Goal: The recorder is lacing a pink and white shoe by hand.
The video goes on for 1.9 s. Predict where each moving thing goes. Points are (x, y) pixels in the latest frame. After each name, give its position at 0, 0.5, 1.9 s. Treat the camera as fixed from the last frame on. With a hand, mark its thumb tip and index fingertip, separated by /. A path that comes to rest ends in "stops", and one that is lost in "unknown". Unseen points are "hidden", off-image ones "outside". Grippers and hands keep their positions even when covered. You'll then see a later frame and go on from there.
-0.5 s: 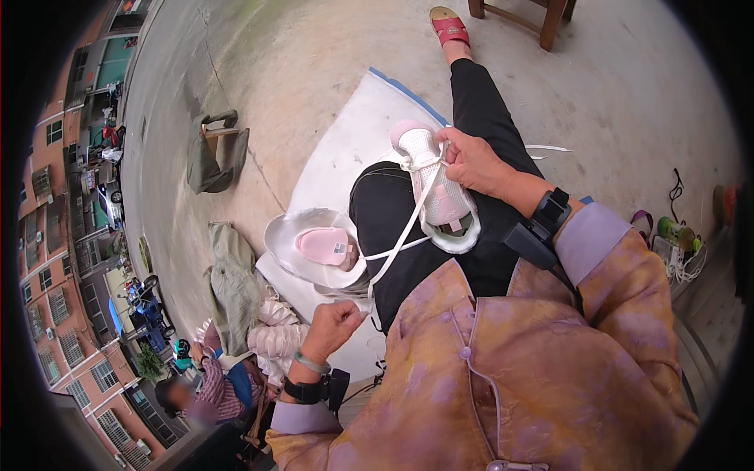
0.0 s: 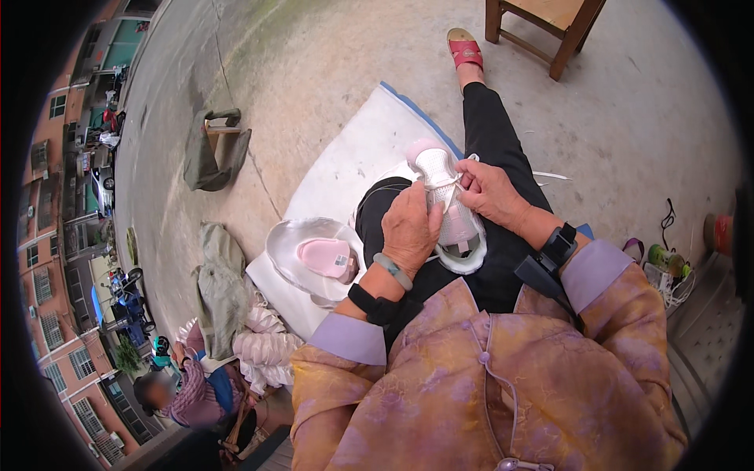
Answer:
right hand: (462, 196)/(457, 174) (436, 196)/(443, 151) (455, 204)/(466, 203)

